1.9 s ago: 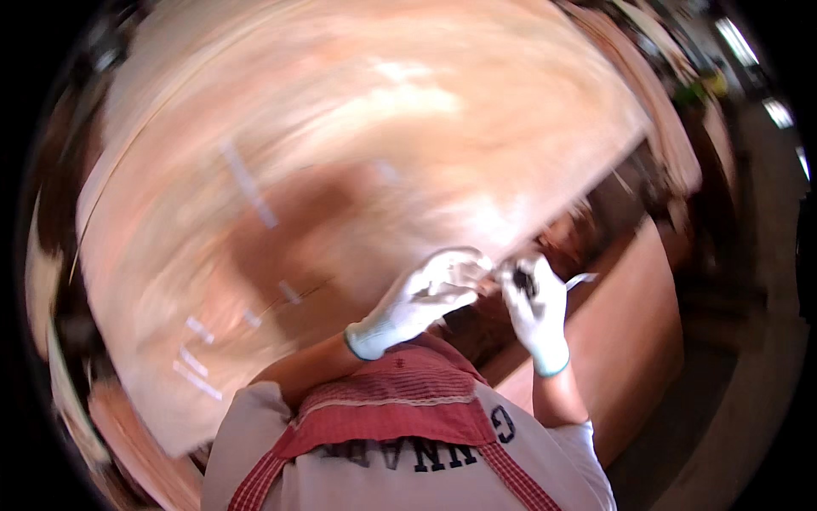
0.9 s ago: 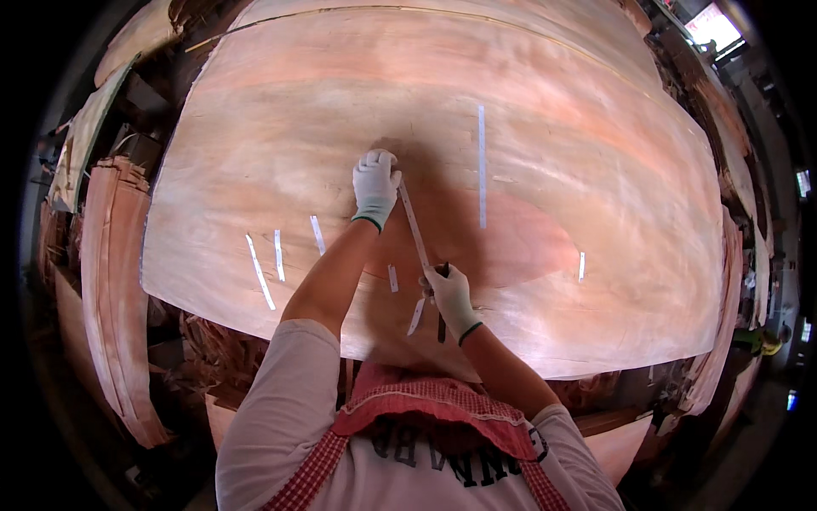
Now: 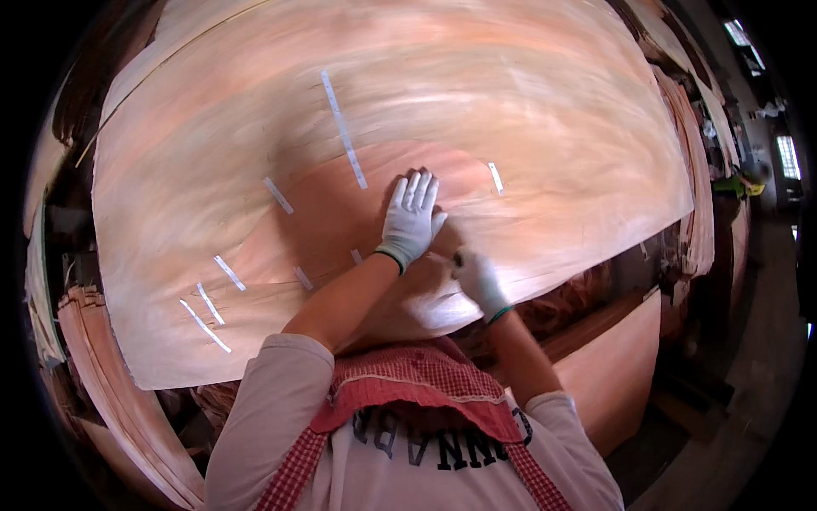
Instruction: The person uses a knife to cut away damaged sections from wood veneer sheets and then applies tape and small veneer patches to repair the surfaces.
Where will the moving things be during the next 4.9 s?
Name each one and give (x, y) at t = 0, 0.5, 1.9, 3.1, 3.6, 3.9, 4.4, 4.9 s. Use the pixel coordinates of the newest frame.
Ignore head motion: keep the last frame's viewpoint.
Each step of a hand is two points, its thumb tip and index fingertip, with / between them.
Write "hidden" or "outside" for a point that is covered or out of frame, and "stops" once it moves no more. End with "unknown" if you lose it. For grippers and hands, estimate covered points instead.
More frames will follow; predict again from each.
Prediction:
small black knife: (460, 262) (486, 221) (414, 310) (180, 414) (136, 324) (147, 339) (150, 346) (145, 338)
long bamboo stick: (179, 51) (179, 51) (179, 51) (179, 51) (179, 51) (179, 51) (179, 51) (98, 101)
left hand: (443, 212)/(434, 179) (446, 244)/(448, 211) (210, 255)/(195, 250) (195, 461)/(193, 457) (128, 395)/(130, 391) (106, 331)/(110, 328) (87, 263)/(90, 255) (87, 158)/(87, 149)
right hand: (450, 257)/(458, 261) (474, 217)/(480, 216) (400, 312)/(405, 313) (179, 421)/(184, 411) (133, 329)/(141, 323) (142, 339)/(146, 329) (147, 345)/(152, 344) (140, 330)/(147, 334)

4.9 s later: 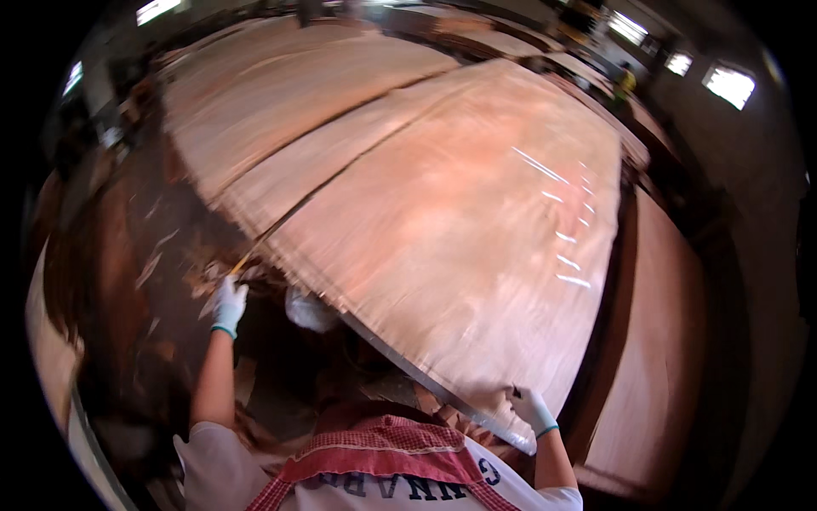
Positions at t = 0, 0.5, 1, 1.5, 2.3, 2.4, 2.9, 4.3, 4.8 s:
small black knife: (516, 393) (404, 376) (379, 351) (374, 252) (398, 323) (405, 313) (538, 383) (700, 479) (707, 475)
large patched veneer sheet: (460, 224) (460, 224) (436, 224) (463, 207) (494, 220) (495, 221) (538, 253) (650, 356) (658, 373)
long bamboo stick: (345, 166) (366, 170) (387, 196) (422, 150) (309, 273) (312, 277) hidden hidden hidden
left hand: (244, 288)/(235, 277) (283, 297)/(279, 299) (277, 221)/(263, 212) (327, 258)/(328, 238) (316, 277)/(312, 283) (323, 283)/(315, 288) (488, 447)/(498, 424) (594, 419)/(590, 415) (617, 427)/(610, 422)
right hand: (506, 393)/(508, 395) (394, 375)/(400, 377) (367, 352)/(371, 356) (367, 233)/(365, 239) (391, 320)/(395, 329) (390, 308)/(399, 319) (536, 372)/(529, 384) (698, 475)/(695, 478) (705, 473)/(703, 477)

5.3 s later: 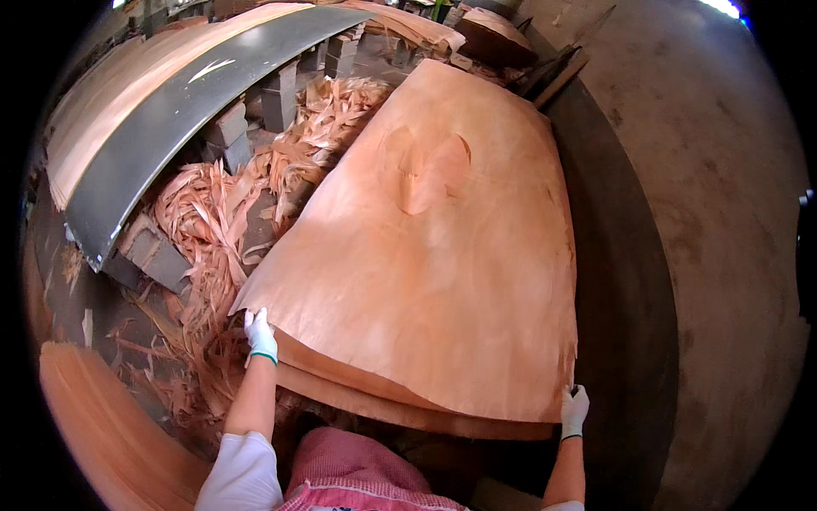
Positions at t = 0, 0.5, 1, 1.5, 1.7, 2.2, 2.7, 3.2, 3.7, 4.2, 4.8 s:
small black knife: (573, 391) (566, 386) (566, 391) (541, 396) (539, 394) (519, 434) hidden hidden hidden (440, 425) (368, 421)
large patched veneer sheet: (440, 243) (421, 276) (422, 282) (415, 335) (414, 341) (418, 302) (440, 270) (445, 262) (444, 257) (431, 239) (431, 239)
long bamboo stick: hidden hidden hidden (533, 438) (530, 438) (550, 439) (568, 439) (587, 333) (596, 293) (499, 242) (340, 250)
left hand: (263, 309)/(253, 305) (304, 345)/(299, 342) (306, 363)/(304, 364) (288, 366)/(287, 367) (279, 364)/(280, 366) (383, 406)/(381, 392) (384, 415)/(383, 391) (384, 415)/(382, 392) (388, 406)/(380, 390) (453, 361)/(448, 367) (233, 415)/(226, 415)
right hand: (566, 385)/(571, 387) (561, 381)/(569, 382) (559, 387)/(571, 386) (536, 395)/(543, 398) (534, 396)/(541, 398) (515, 432)/(527, 428) (567, 446)/(571, 452) (580, 454)/(583, 460) (586, 433)/(588, 440) (433, 418)/(430, 422) (350, 405)/(349, 414)

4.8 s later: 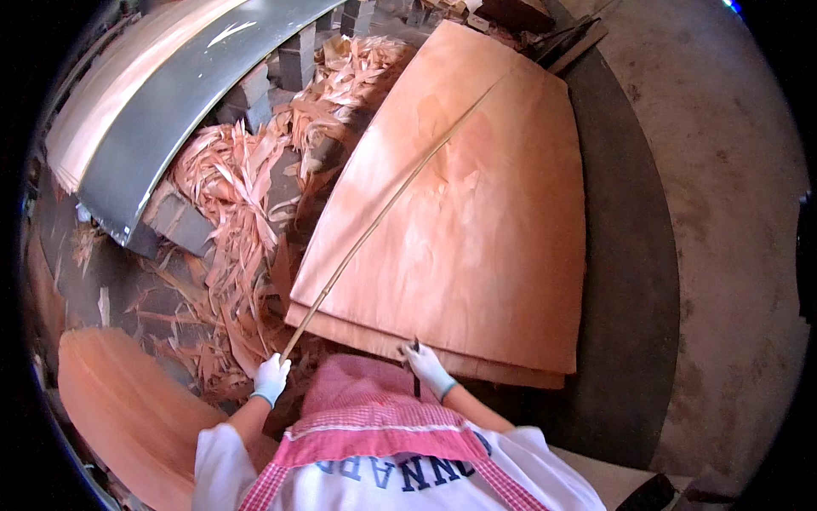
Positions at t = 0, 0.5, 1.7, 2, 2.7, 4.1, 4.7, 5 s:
small black knife: (415, 358) (340, 295) (155, 281) (206, 268) (181, 289) (208, 251) (297, 280) (325, 308)
long bamboo stick: (389, 207) (340, 253) (173, 197) (155, 224) (170, 241) (166, 216) (143, 132) (158, 78)
left hand: (288, 364)/(278, 364) (233, 413)/(225, 416) (85, 323)/(84, 317) (62, 351)/(60, 347) (89, 412)/(87, 412) (115, 357)/(114, 358) (115, 237)/(114, 246) (122, 143)/(120, 152)
right hand: (400, 344)/(398, 352) (336, 260)/(333, 268) (164, 237)/(161, 249) (211, 240)/(204, 248) (178, 254)/(176, 261) (208, 231)/(206, 239) (285, 272)/(284, 278) (315, 303)/(315, 307)

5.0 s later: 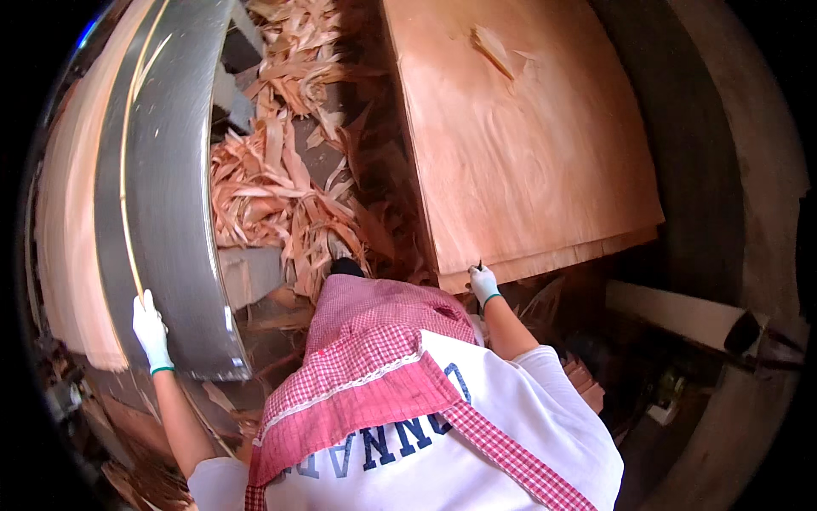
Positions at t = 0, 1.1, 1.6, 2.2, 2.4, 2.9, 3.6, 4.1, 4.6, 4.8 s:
small black knife: (480, 266) (497, 203) (441, 240) (475, 227) (496, 103) (495, 99) (474, 69) (458, 71) outside hidden
long bamboo stick: (124, 192) (126, 88) stops
curled veneer scrap: (493, 51) (493, 51) (493, 51) (493, 51) (491, 47) (507, 24) (455, 9) (360, 5) hidden hidden
flat veneer scrap: hidden hidden (456, 11) (456, 11) (456, 11) (456, 11) (442, 8) (304, 43) hidden hidden
left hand: (146, 291)/(153, 300) (377, 57)/(386, 48) (470, 146)/(489, 145) (494, 81)/(510, 69) (497, 63)/(504, 62) (510, 27)/(507, 25) outside (312, 28)/(305, 20) (229, 17)/(230, 14) (143, 37)/(135, 39)
right hand: (469, 266)/(468, 269) (492, 200)/(493, 206) (440, 240)/(449, 242) (474, 219)/(471, 224) (491, 107)/(503, 103) (491, 94)/(499, 90) (471, 72)/(479, 66) (454, 66)/(455, 67) outside unknown

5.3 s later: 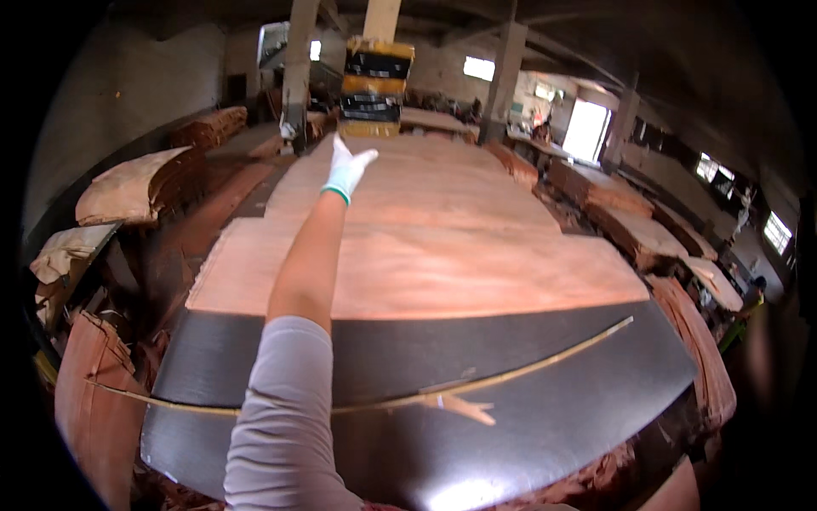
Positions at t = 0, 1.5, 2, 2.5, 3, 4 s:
small black knife: hidden (592, 433) (594, 339) (511, 380) (516, 387) hidden
weighted wooden tape holder: (375, 70) outside (498, 396) (487, 413) (487, 413) (513, 415)
clear plastic bag cover: hidden hidden (620, 147) (510, 244) (505, 262) (564, 274)
white tape roll: hidden hidden (671, 88) (524, 215) (524, 215) (563, 231)
left hand: (372, 151)/(335, 134) (436, 89)/(419, 72) (432, 469)/(437, 456) (455, 391)/(465, 378) (509, 340)/(485, 292) (542, 329)/(535, 304)
right hand: outside (583, 414)/(568, 429) (573, 315)/(582, 290) (496, 374)/(501, 362) (499, 377)/(503, 362) (586, 289)/(584, 281)

